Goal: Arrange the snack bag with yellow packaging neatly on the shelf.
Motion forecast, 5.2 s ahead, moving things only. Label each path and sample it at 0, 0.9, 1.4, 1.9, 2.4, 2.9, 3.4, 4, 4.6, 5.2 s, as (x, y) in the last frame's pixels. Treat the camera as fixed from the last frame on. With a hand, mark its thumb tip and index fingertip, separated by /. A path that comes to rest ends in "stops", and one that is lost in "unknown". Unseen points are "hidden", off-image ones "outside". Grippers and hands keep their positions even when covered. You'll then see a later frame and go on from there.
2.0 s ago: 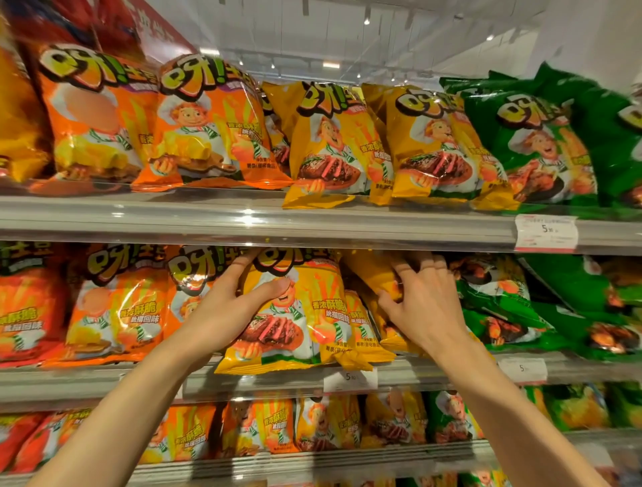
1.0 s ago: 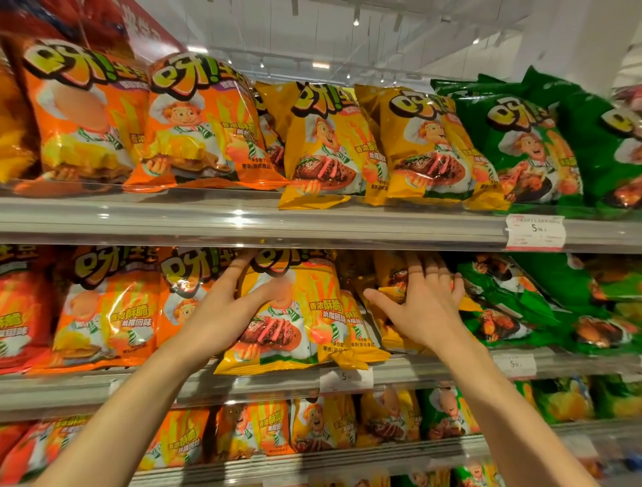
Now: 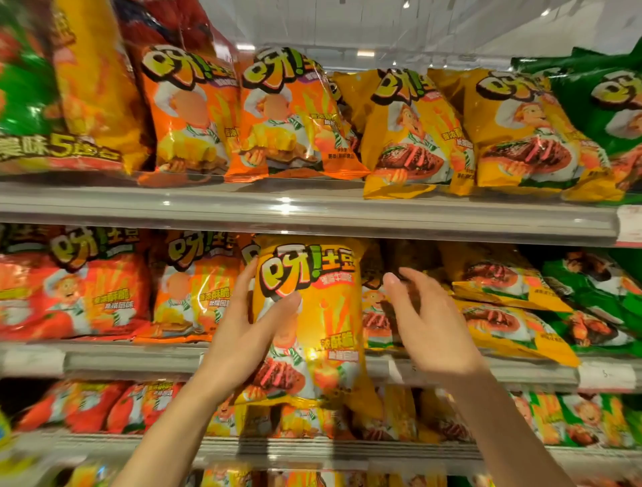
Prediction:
yellow snack bag: (306, 321) (276, 316) (278, 316) (326, 314) (369, 297) (376, 292) (381, 293) (383, 286) stops
yellow snack bag: (379, 311) (366, 288) (365, 277) (390, 264) hidden hidden hidden hidden hidden hidden
left hand: (298, 293)/(259, 248) (263, 291)/(224, 246) (267, 293)/(226, 248) (320, 298)/(274, 249) (306, 303)/(289, 277) (308, 313)/(290, 276) (294, 306)/(284, 276) (326, 383)/(335, 365) (463, 361)/(460, 345) (499, 270)/(455, 254)
right hand: (390, 277)/(397, 265) (361, 278)/(400, 272) (362, 280)/(405, 275) (358, 286)/(371, 268) (390, 265)/(423, 252) (353, 299)/(387, 268) (380, 307)/(401, 283) (449, 397)/(442, 390) (582, 381)/(569, 369) (564, 291)/(555, 268)

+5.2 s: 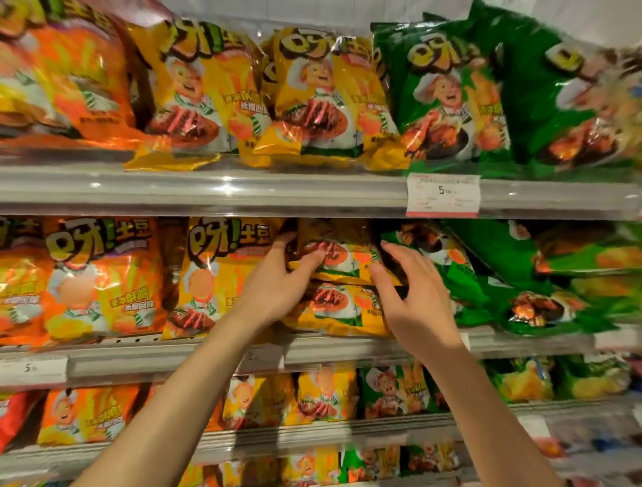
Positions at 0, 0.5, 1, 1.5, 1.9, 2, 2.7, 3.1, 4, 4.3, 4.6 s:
yellow snack bag: (338, 253) (338, 277) (324, 299) (231, 299) (199, 303) (197, 302) (202, 301) (215, 298) (313, 278) (308, 277) (307, 276)
yellow snack bag: (338, 307) (338, 307) (336, 305) (334, 302) (325, 284) (322, 276) (315, 260) (313, 264) hidden hidden hidden
left hand: (322, 247)/(298, 232) (306, 274)/(300, 246) (309, 247)/(291, 234) (210, 263)/(204, 246) (173, 274)/(157, 242) (170, 271)/(159, 241) (171, 268)/(152, 237) (184, 268)/(172, 236) (240, 289)/(203, 246) (244, 291)/(210, 247) (242, 293)/(213, 249)
right hand: (376, 265)/(380, 243) (385, 245)/(395, 244) (352, 271)/(378, 247) (303, 259)/(345, 251) (307, 273)/(345, 249) (308, 263)/(344, 242) (300, 246)/(332, 257) (313, 252)/(338, 243) (286, 300)/(310, 276) (283, 295)/(329, 253) (282, 292)/(329, 246)

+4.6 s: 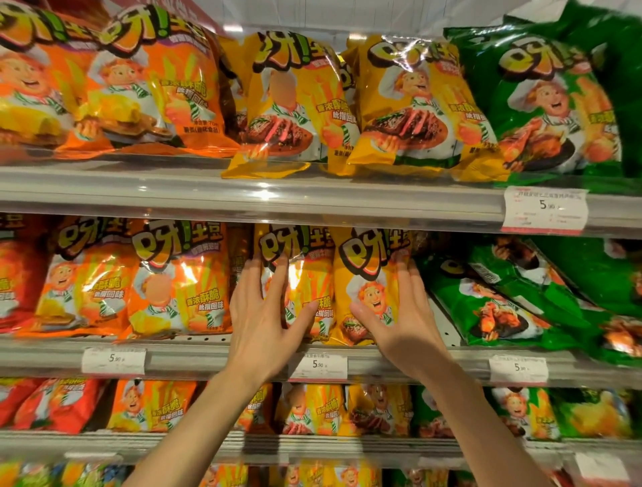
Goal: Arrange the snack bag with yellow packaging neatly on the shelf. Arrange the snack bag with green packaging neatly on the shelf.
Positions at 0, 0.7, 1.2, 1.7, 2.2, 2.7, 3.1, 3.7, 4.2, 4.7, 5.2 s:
green snack bag: (522, 269) (522, 269) (522, 269) (522, 269) (526, 275) (513, 288) (503, 291) (481, 295) (479, 294) (481, 295) (486, 294)
green snack bag: (599, 271) (599, 271) (599, 271) (599, 271) (599, 271) (600, 263) (594, 262) (572, 272) (565, 272) (573, 270) (575, 269)
left hand: (313, 301)/(283, 255) (288, 385)/(295, 376) (408, 389)/(416, 383) (490, 335)/(488, 327) (522, 253)/(483, 231) (519, 299)/(479, 277) (523, 262)/(465, 249) (488, 274)/(440, 253) (487, 274)/(438, 253) (487, 272)/(438, 249) (492, 273)/(441, 248)
right hand: (354, 302)/(397, 257) (412, 406)/(407, 397) (535, 396)/(527, 393) (595, 367)/(581, 366) (588, 281)/(581, 273) (567, 269)/(553, 262) (578, 275)/(558, 261) (567, 279)/(603, 257) (553, 289)/(583, 240) (543, 277)/(581, 239) (564, 267)/(585, 242)

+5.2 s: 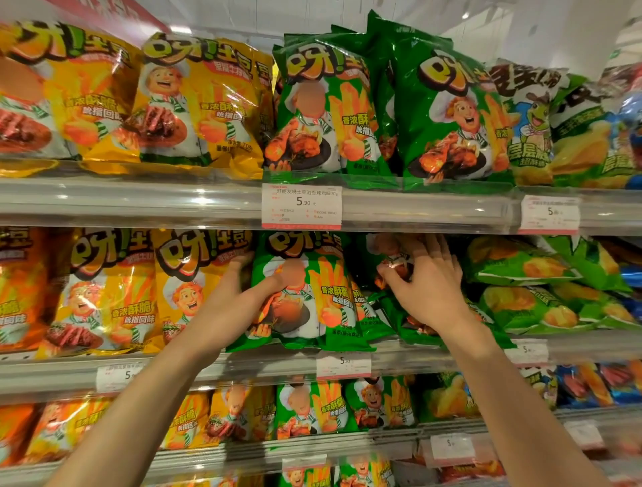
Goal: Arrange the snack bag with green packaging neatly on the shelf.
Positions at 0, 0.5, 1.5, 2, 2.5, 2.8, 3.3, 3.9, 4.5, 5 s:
green snack bag: (301, 291) (312, 322) (198, 316) (202, 317) (210, 316) (259, 312) (314, 285) (315, 287) (317, 285) (322, 283)
green snack bag: (369, 316) (351, 305) (317, 284) (312, 276) (312, 274) (323, 259) hidden hidden hidden hidden
left hand: (285, 270)/(258, 247) (296, 295)/(273, 266) (180, 290)/(155, 268) (182, 289)/(160, 266) (192, 295)/(170, 271) (244, 290)/(222, 267) (294, 265)/(275, 248) (256, 300)/(258, 263) (237, 313)/(239, 288) (228, 369)/(235, 357)
right hand: (380, 262)/(408, 238) (343, 293)/(355, 278) (303, 272)/(329, 260) (293, 273)/(342, 239) (304, 257)/(348, 243) (312, 270)/(324, 262) (327, 263)/(351, 249) (308, 284)/(343, 248) (288, 300)/(325, 256) (341, 388)/(331, 391)

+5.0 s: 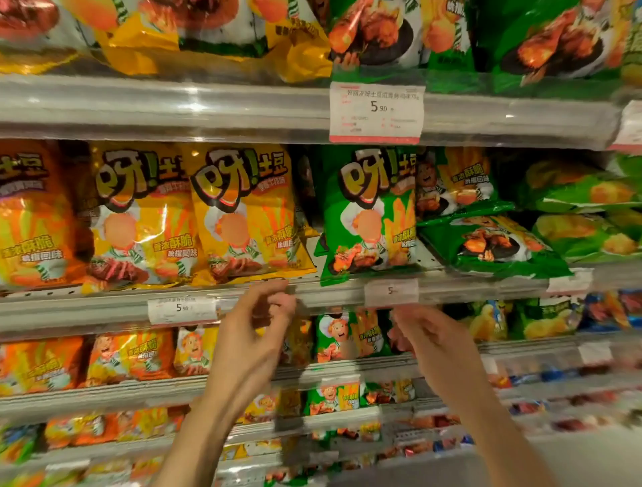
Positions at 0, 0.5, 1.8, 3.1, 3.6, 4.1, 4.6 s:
green snack bag: (456, 184) (456, 184) (458, 190) (502, 188) (507, 205) (496, 231) (449, 257)
left hand: (287, 300)/(292, 288) (377, 324)/(382, 317) (425, 228)/(415, 212) (496, 177)/(439, 171) (492, 179)/(435, 163) (500, 187)/(434, 179) (463, 219)/(402, 181)
right hand: (398, 317)/(388, 320) (490, 320)/(479, 320) (469, 198)/(495, 157) (561, 173)/(548, 154) (615, 188)/(559, 187) (557, 226)/(528, 200) (517, 206)/(501, 202)

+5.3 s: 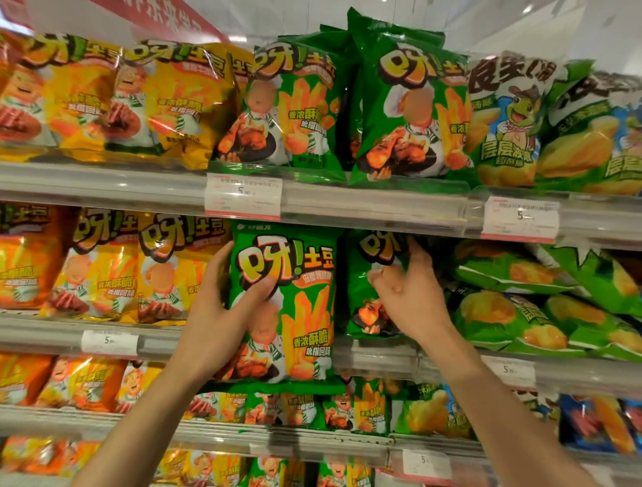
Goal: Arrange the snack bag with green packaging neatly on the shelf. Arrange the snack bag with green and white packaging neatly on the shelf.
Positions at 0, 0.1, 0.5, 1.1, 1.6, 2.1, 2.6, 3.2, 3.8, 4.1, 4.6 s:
green snack bag: (284, 306) (285, 306) (288, 306) (307, 307) (373, 285) (373, 286) (373, 283) (377, 281) stops
left hand: (270, 280)/(240, 236) (271, 280)/(242, 236) (273, 284)/(245, 239) (296, 289)/(262, 243) (313, 272)/(289, 243) (321, 290)/(288, 248) (317, 291)/(285, 245) (298, 294)/(281, 264) (319, 394)/(322, 389) (419, 394)/(415, 388) (459, 359)/(459, 352)
right hand: (372, 271)/(406, 237) (366, 274)/(406, 240) (371, 266)/(418, 255) (386, 261)/(407, 245) (400, 243)/(404, 238) (342, 293)/(398, 248) (341, 292)/(400, 252) (380, 304)/(414, 272) (429, 418)/(421, 419) (530, 412)/(518, 413) (576, 389)/(566, 394)

